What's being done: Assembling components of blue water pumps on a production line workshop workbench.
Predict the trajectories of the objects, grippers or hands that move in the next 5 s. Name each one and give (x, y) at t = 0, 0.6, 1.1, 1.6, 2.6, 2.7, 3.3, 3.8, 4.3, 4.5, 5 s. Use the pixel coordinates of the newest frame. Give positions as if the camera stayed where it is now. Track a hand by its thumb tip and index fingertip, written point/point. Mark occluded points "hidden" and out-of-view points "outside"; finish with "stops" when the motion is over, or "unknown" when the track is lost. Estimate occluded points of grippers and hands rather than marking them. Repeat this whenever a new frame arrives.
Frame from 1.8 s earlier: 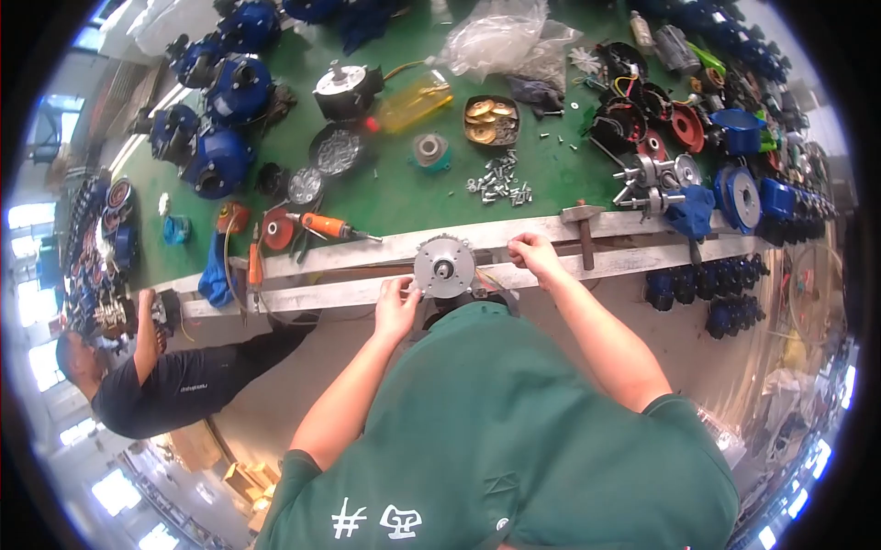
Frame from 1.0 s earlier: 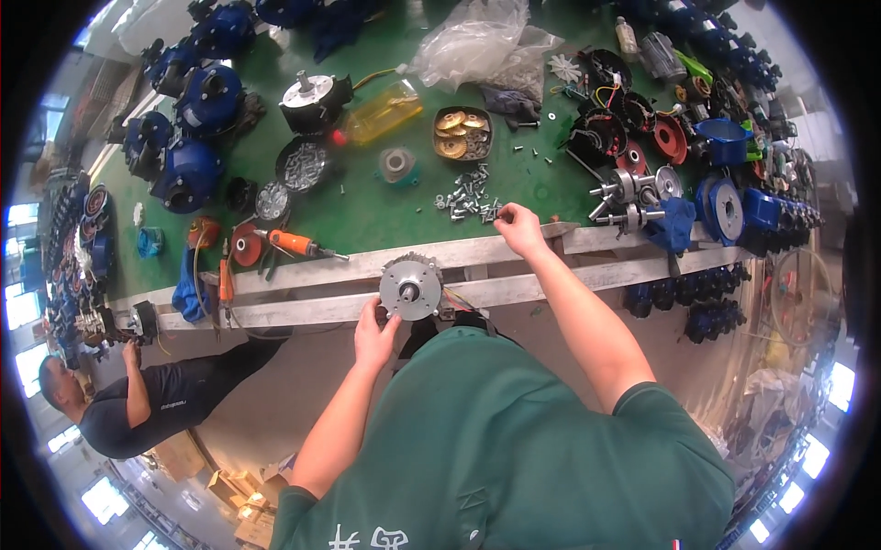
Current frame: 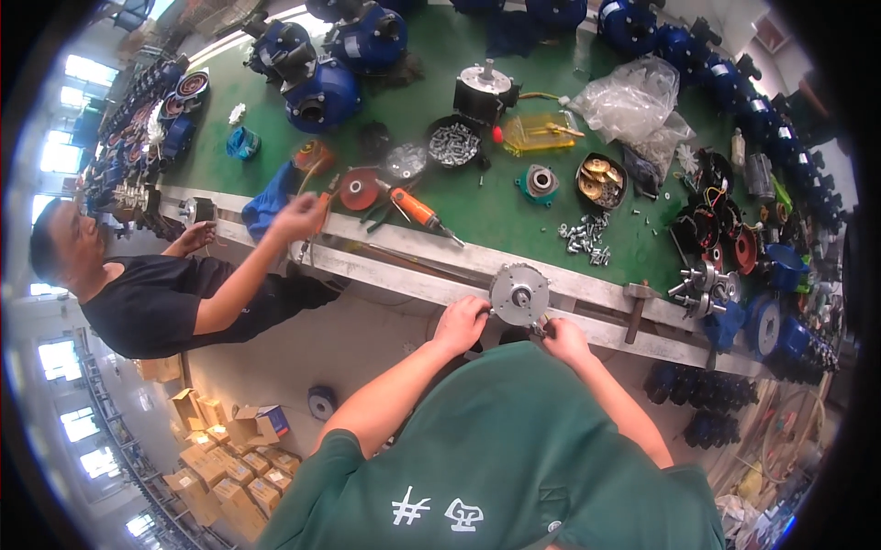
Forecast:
left hand: (485, 315)/(486, 308) (461, 296)/(461, 291) (465, 287)/(470, 277) (507, 286)/(517, 268) (468, 226)/(468, 211) (460, 217)/(460, 203) (404, 163)/(404, 149) (402, 152)/(401, 150) (402, 154)/(402, 157) (403, 153)/(402, 153) (520, 219)/(513, 213)
right hand: (547, 340)/(548, 333) (554, 337)/(556, 332) (545, 339)/(551, 335) (541, 335)/(544, 329) (562, 341)/(567, 338) (563, 342)/(568, 339) (564, 351)/(567, 347) (568, 351)/(573, 347) (565, 346)/(570, 342) (573, 342)/(579, 338) (570, 264)/(555, 263)

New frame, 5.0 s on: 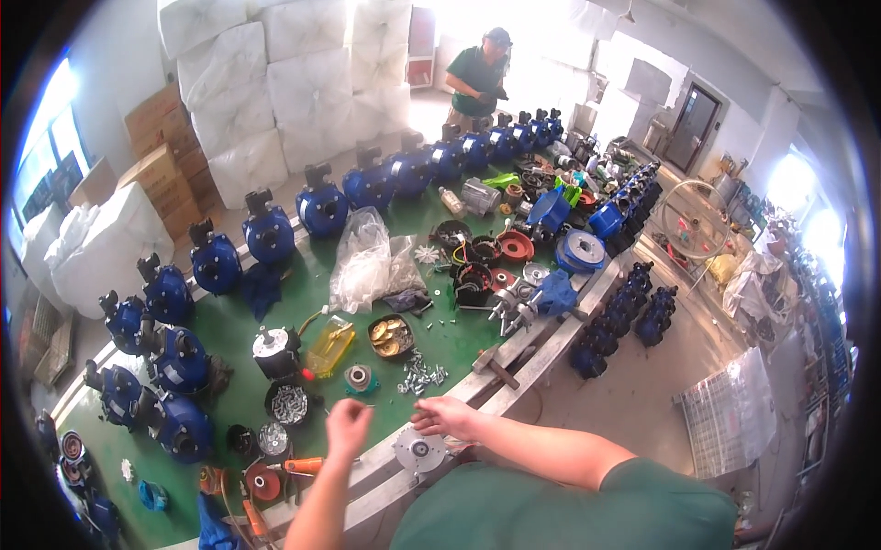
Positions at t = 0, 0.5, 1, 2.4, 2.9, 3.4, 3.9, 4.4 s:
left hand: (368, 411)/(360, 413) (408, 421)/(404, 420) (372, 451)/(372, 448) (401, 449)/(398, 442) stops
right hand: (422, 402)/(416, 411) (425, 407)/(419, 406) (452, 419)/(449, 420) (431, 434)/(425, 425) stops

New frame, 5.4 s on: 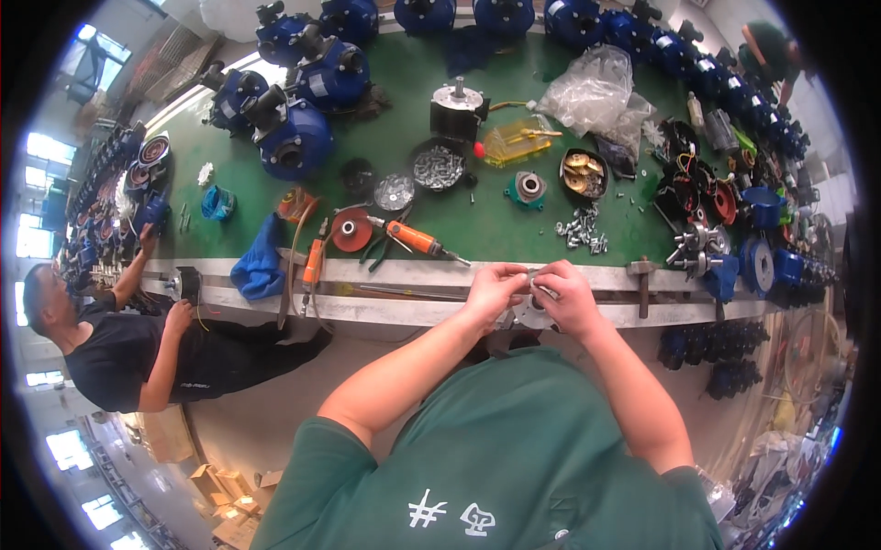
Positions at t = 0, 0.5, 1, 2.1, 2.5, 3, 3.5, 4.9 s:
left hand: (523, 273)/(523, 269) (392, 195)/(393, 192) (389, 189)/(386, 187) (514, 315)/(511, 305) (514, 312)/(510, 303) (516, 313)/(511, 303) (515, 312)/(509, 303) (442, 319)/(437, 317)
right hand: (537, 291)/(538, 284) (606, 319)/(602, 321) (580, 331)/(580, 328) (546, 318)/(549, 305) (547, 317)/(550, 307) (547, 315)/(549, 306) (547, 315)/(549, 307) (598, 398)/(603, 396)

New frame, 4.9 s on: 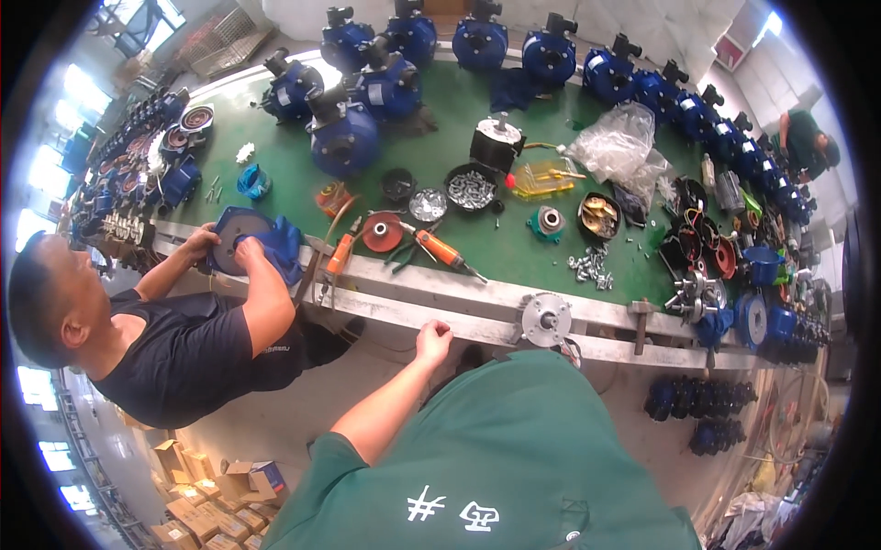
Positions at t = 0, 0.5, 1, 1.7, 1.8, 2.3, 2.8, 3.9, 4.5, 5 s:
blue pump cover plate with grey disc: (753, 318) (753, 318) (753, 318) (753, 318) (753, 318) (753, 318) (753, 318) (747, 320) (766, 306) (682, 259)
left hand: (450, 331)/(446, 328) (451, 328)/(449, 324) (519, 297)/(519, 286) (541, 291)/(535, 273) (543, 289)/(537, 271) (539, 291)/(524, 273) (536, 291)/(527, 275) (542, 297)/(529, 281) (542, 301)/(530, 283) (571, 295)/(563, 279)
right hand: (584, 433)/(588, 432) (575, 424)/(577, 420) (579, 424)/(579, 419) (626, 398)/(625, 394) (634, 400)/(633, 395) (673, 389)/(674, 386) (725, 355)/(724, 356) (737, 337)/(733, 337) (753, 341)/(753, 339) (697, 299)/(694, 287)

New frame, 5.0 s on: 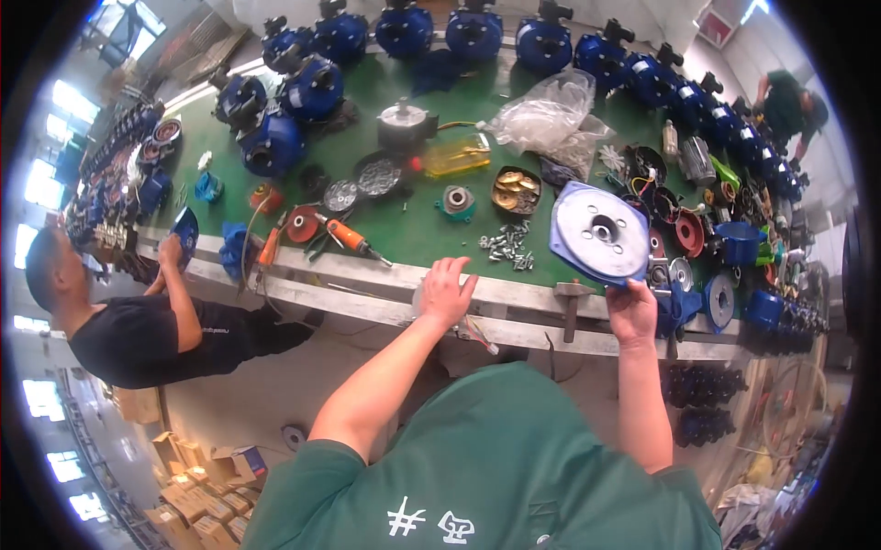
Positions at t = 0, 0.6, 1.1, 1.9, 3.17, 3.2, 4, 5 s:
blue pump cover plate with grey disc: (602, 234) (420, 232) (412, 217) (410, 183) (431, 290) (431, 290) (433, 302) (437, 304)
left hand: (473, 279)/(464, 261) (399, 259)/(400, 239) (400, 237)/(401, 236) (395, 209)/(395, 191) (404, 282)/(417, 279) (404, 283)/(415, 282) (393, 294)/(404, 296) (398, 296)/(409, 300)
right hand: (632, 283)/(629, 267) (475, 231)/(476, 229) (454, 201)/(454, 204) (496, 195)/(482, 206) (478, 306)/(496, 286) (479, 306)/(495, 288) (478, 311)/(485, 300) (478, 311)/(484, 303)

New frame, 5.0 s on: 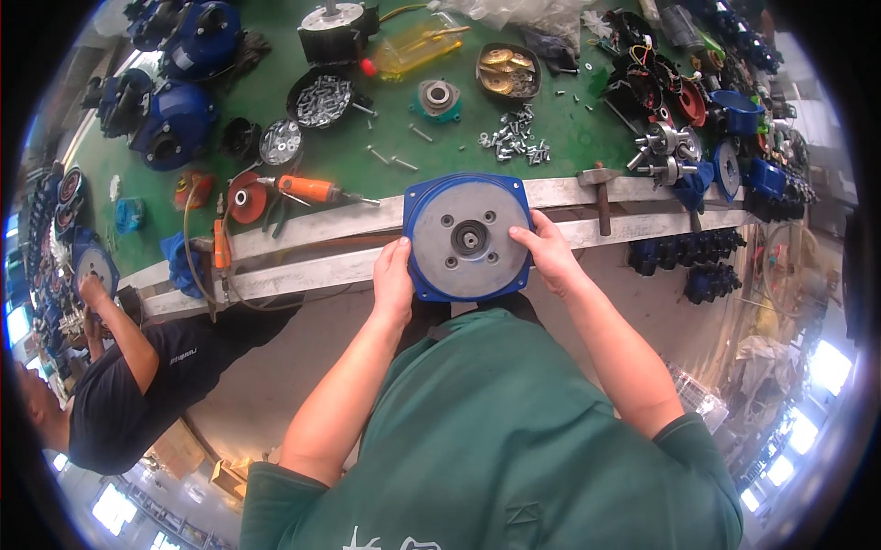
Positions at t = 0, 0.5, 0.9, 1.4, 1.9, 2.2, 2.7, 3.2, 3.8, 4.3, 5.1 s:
long silver bolt: (377, 154) (377, 154) (377, 154) (392, 158) (415, 165) (504, 195) (555, 251) (497, 215) hidden hidden hidden
long silver bolt: (405, 164) (405, 164) (405, 164) (405, 164) (405, 164) (405, 164) (405, 164) (358, 249) (437, 257) hidden hidden
left hand: (404, 240)/(416, 237) (402, 240)/(419, 241) (380, 223)/(386, 222) (373, 161)/(381, 153) (427, 178)/(423, 166) (456, 176)/(455, 152) (397, 161)/(402, 156) (351, 251)/(348, 242) (430, 258)/(426, 250) (428, 255)/(419, 247) (428, 254)/(415, 254)
right hand: (512, 229)/(510, 214) (510, 230)/(510, 217) (551, 218)/(541, 222) (565, 241)/(559, 236) (506, 201)/(494, 188) (525, 207)/(521, 192) (574, 258)/(570, 244) (506, 220)/(506, 211) (481, 212)/(476, 206) (468, 220)/(461, 212) (464, 216)/(456, 207)

